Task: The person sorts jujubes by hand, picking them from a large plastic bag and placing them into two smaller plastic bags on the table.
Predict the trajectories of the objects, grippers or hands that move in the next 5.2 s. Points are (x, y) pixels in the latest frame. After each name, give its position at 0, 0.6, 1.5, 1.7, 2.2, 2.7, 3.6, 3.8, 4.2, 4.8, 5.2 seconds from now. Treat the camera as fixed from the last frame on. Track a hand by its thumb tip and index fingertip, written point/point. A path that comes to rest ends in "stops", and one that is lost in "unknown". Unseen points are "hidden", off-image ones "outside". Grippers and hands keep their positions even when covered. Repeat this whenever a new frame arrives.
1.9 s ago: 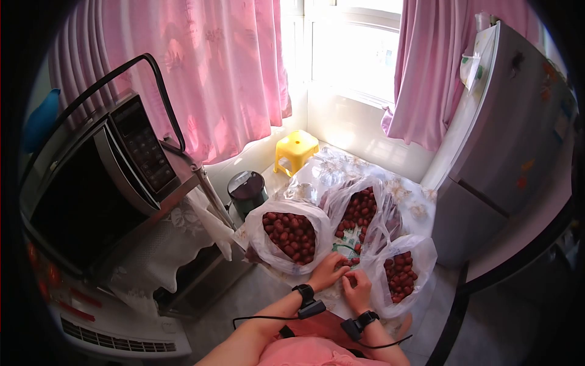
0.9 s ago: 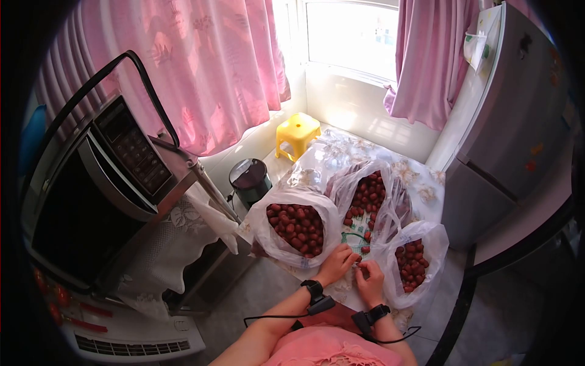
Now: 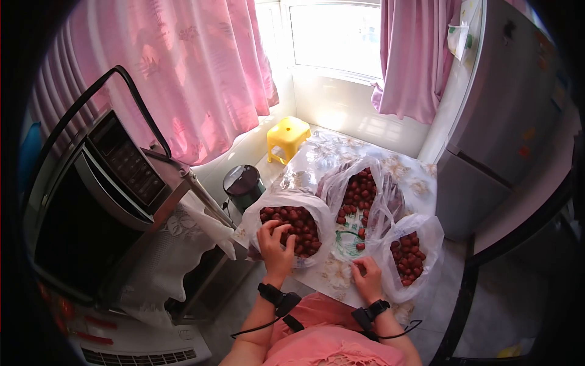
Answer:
left hand: (293, 238)/(288, 227) (272, 244)/(262, 231) (276, 238)/(269, 219) (273, 236)/(265, 222) (300, 222)/(303, 216) (346, 237)/(354, 230) (364, 243)/(367, 232) (366, 243)/(368, 231) (362, 243)/(364, 235) (359, 242)/(362, 235) (344, 236)/(355, 238)

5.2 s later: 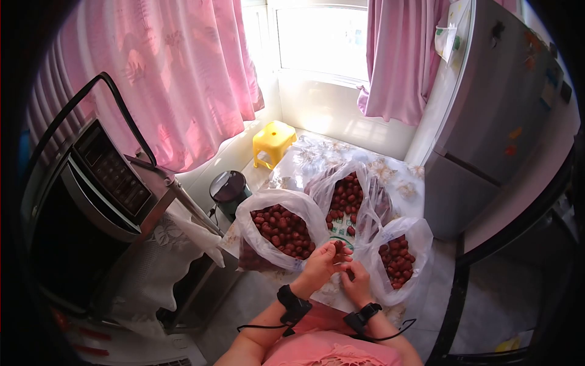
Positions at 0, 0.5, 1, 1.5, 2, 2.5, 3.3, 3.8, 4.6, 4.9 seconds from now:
dark red jujube: (337, 247) (327, 255) (320, 249) (292, 246) (300, 251) (301, 254) (386, 248) hidden hidden hidden
left hand: (331, 243)/(343, 244) (324, 252)/(329, 249) (314, 249)/(316, 241) (300, 248)/(296, 234) (302, 256)/(303, 244) (297, 255)/(304, 250) (381, 270)/(385, 254) (338, 263)/(345, 256) (333, 261)/(337, 253) (336, 262)/(337, 255)

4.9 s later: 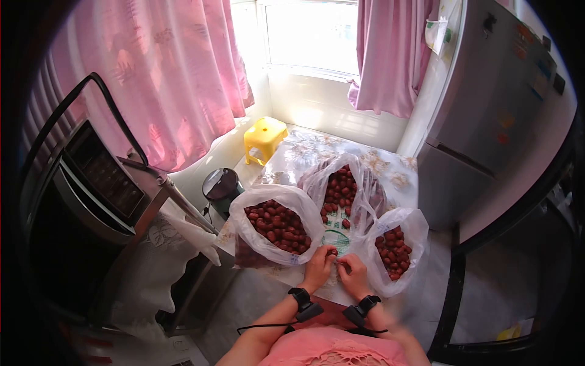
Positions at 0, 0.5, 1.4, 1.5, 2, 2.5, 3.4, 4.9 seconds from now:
red jujube: (333, 253) (333, 253) (323, 252) (303, 240) (266, 231) hidden hidden hidden
left hand: (333, 255)/(333, 249) (334, 255)/(335, 247) (327, 256)/(322, 246) (310, 245)/(303, 235) (279, 229)/(269, 217) (272, 229)/(268, 219) (344, 250)/(350, 236) (339, 250)/(344, 243)

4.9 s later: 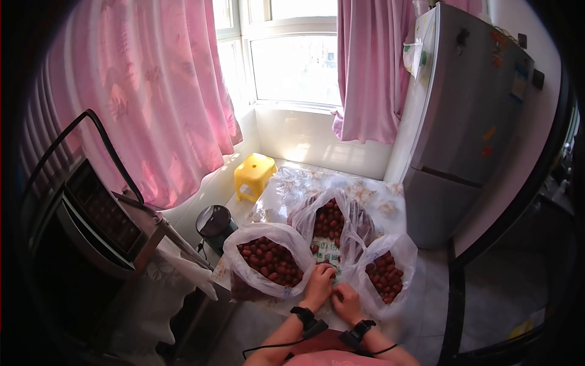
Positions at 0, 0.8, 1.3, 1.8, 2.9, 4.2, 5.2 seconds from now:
left hand: (331, 280)/(335, 272) (327, 289)/(329, 284) (333, 291)/(330, 286) (328, 291)/(328, 286) (326, 291)/(328, 287) (323, 292)/(325, 287) (329, 290)/(326, 286)

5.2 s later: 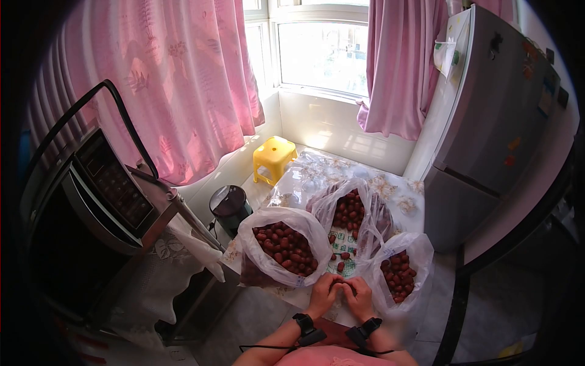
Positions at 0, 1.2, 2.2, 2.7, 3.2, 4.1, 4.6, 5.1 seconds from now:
red jujube: (339, 281) (302, 255) hidden hidden hidden hidden hidden hidden
left hand: (341, 283)/(339, 278) (303, 260)/(303, 252) (343, 276)/(347, 267) (342, 278)/(347, 266) (341, 280)/(348, 269) (341, 277)/(343, 270) stops

